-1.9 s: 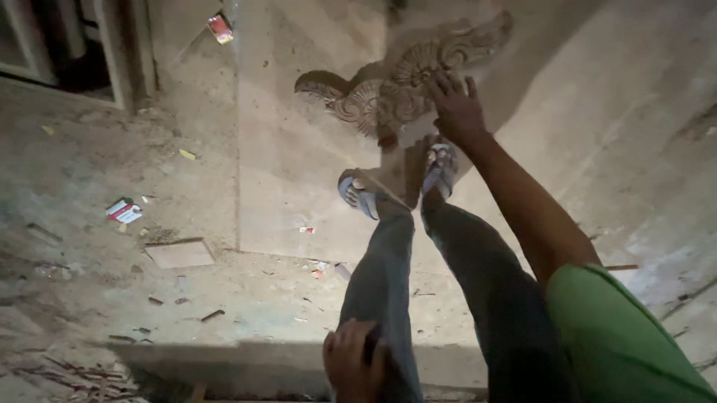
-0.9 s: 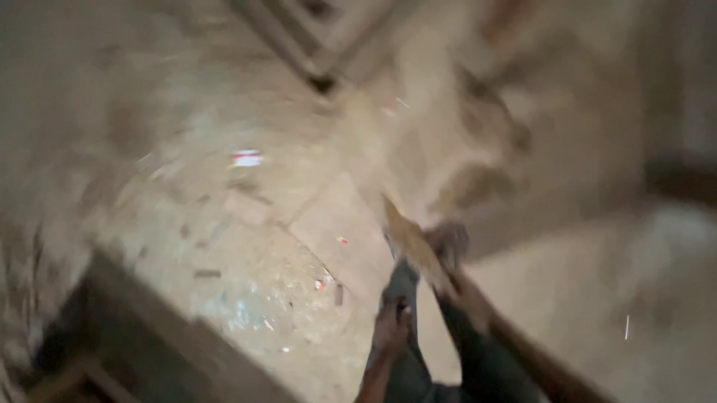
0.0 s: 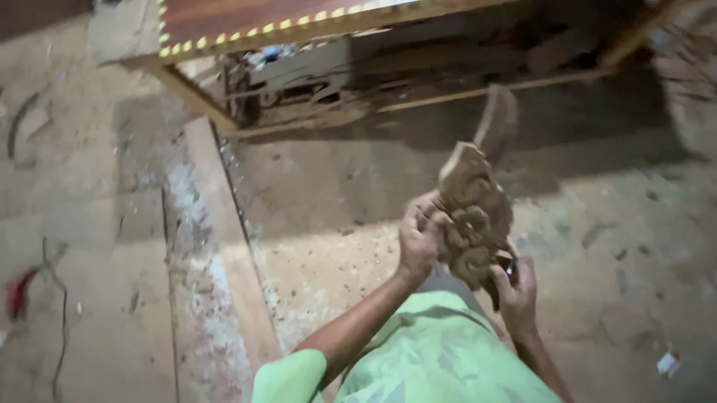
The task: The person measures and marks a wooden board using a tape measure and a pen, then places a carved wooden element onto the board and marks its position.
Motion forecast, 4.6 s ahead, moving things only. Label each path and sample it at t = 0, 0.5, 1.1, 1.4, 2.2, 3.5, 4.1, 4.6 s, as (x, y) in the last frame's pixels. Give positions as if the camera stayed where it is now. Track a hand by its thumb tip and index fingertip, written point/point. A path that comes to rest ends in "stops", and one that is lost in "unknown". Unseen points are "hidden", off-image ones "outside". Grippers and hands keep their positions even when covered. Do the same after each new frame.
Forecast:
carved wooden ornament: (474, 218) (281, 36) outside outside outside stops
black and red tape measure: hidden outside outside outside (227, 17) (292, 3) (297, 9) (309, 14)
white and blue pen: (511, 269) (329, 47) outside outside (246, 23) (324, 15) (324, 14) outside
left hand: (441, 218)/(440, 202) (277, 101)/(262, 97) (160, 25)/(158, 22) (147, 12)/outside (236, 55)/(243, 61) (185, 87)/(177, 85) (227, 49)/(214, 35) (326, 47)/(322, 27)
right hand: (493, 270)/(502, 246) (321, 60)/(321, 54) (265, 11)/(269, 11) outside (246, 43)/(235, 22) (327, 31)/(318, 18) (329, 31)/(318, 18) (311, 2)/outside

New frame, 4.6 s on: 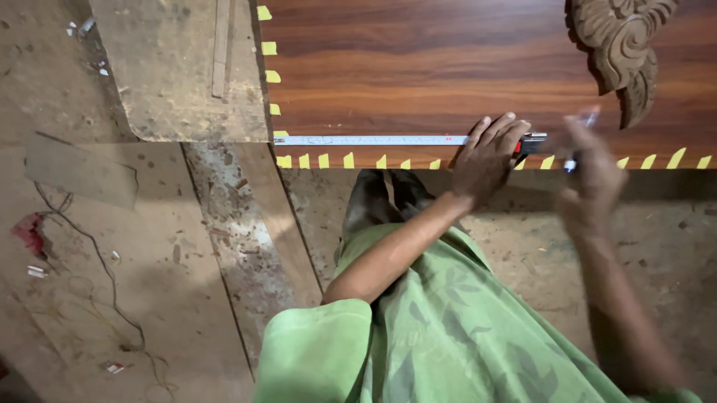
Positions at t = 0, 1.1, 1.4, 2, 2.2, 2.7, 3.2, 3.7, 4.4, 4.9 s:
black and red tape measure: (531, 143) (544, 146) (544, 146) (543, 145) (542, 145) (421, 211) (422, 205) (422, 205) (451, 129) outside
white and blue pen: (580, 143) (426, 136) (426, 136) (425, 134) (447, 130) (426, 137) (423, 140) (423, 138) (465, 93) outside
left hand: (516, 155)/(525, 131) (524, 143)/(536, 118) (525, 142)/(536, 117) (525, 141)/(537, 116) (521, 156)/(529, 130) (413, 225)/(409, 213) (411, 220)/(405, 208) (410, 219)/(405, 208) (430, 145)/(436, 115) outside
right hand: (553, 152)/(553, 122) (415, 138)/(413, 129) (415, 137)/(414, 130) (414, 134)/(413, 128) (436, 132)/(432, 127) (417, 136)/(413, 131) (414, 138)/(411, 133) (416, 137)/(411, 131) (456, 148)/(455, 112) outside

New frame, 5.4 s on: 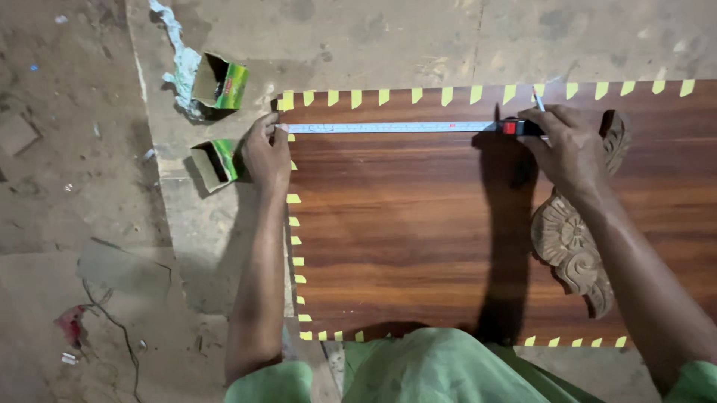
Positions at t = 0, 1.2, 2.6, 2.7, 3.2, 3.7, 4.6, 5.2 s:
black and red tape measure: (520, 128) (528, 126) (559, 122) (559, 121) (559, 122) (555, 134) (554, 136) (533, 155)
white and blue pen: (540, 104) (544, 101) (435, 114) (433, 113) (432, 115) (429, 115) (429, 114) (559, 120)
left hand: (282, 127)/(273, 116) (288, 127)/(274, 118) (540, 159)/(525, 114) (546, 158)/(530, 108) (548, 160)/(532, 110) (530, 154)/(532, 118) (531, 159)/(531, 122) (514, 171)/(516, 136)
right hand: (522, 141)/(525, 114) (532, 141)/(533, 112) (428, 118)/(422, 114) (426, 118)/(420, 114) (425, 118)/(420, 116) (423, 120)/(418, 114) (420, 119)/(415, 115) (525, 155)/(528, 125)

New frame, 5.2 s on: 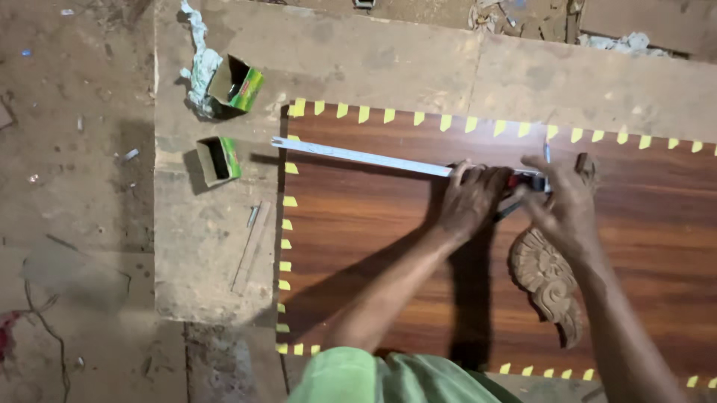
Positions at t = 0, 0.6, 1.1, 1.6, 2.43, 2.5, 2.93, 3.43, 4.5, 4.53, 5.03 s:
carved wooden ornament: (547, 260) (547, 260) (547, 260) (547, 260) (547, 260) (547, 260) (547, 260) (547, 260) (547, 260) (547, 260) (492, 242)
black and red tape measure: (524, 182) (423, 266) (202, 212) (192, 211) stops
white and blue pen: (547, 154) (444, 275) (347, 349) outside outside outside outside hidden (553, 298) (552, 307) (509, 314)
hammer: hidden hidden hidden hidden hidden hidden outside hidden (608, 297) stops
left hand: (502, 200)/(506, 168) (420, 292)/(390, 252) (230, 220)/(187, 193) (416, 246)/(405, 217) (583, 289)/(591, 267) (628, 307)/(640, 287) outside outside (215, 214)/(210, 206) (203, 199)/(199, 190) (175, 74)/(179, 65)
right hand: (516, 183)/(519, 156) (417, 270)/(433, 251) (346, 324)/(346, 294) (519, 363)/(549, 345) outside outside outside outside (534, 277)/(552, 259) (532, 278)/(551, 262) (467, 268)/(490, 255)

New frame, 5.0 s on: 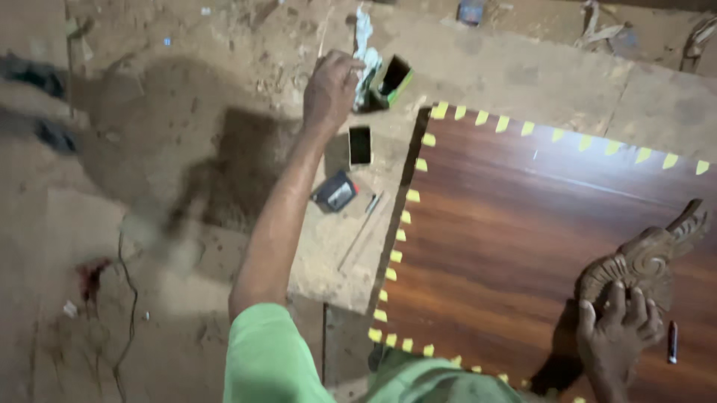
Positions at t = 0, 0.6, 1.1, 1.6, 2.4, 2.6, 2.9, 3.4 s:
carved wooden ornament: (627, 280) (630, 294) (601, 295) (573, 284) (556, 257) (538, 248) (543, 250) (546, 245)
white and blue pen: (673, 343) (673, 343) (673, 343) (616, 355) (682, 350) stops
left hand: (359, 76)/(364, 69) (375, 86)/(380, 81) (452, 168)/(455, 174) (453, 204)/(457, 195) (463, 263)/(462, 257) (468, 267)/(467, 262) (470, 270)/(469, 265) (468, 264)/(467, 260)
right hand: (586, 303)/(616, 294) (580, 312)/(616, 298) (557, 318)/(607, 314) (609, 360)/(625, 349) (526, 299)/(566, 266) (510, 292)/(545, 257) stops

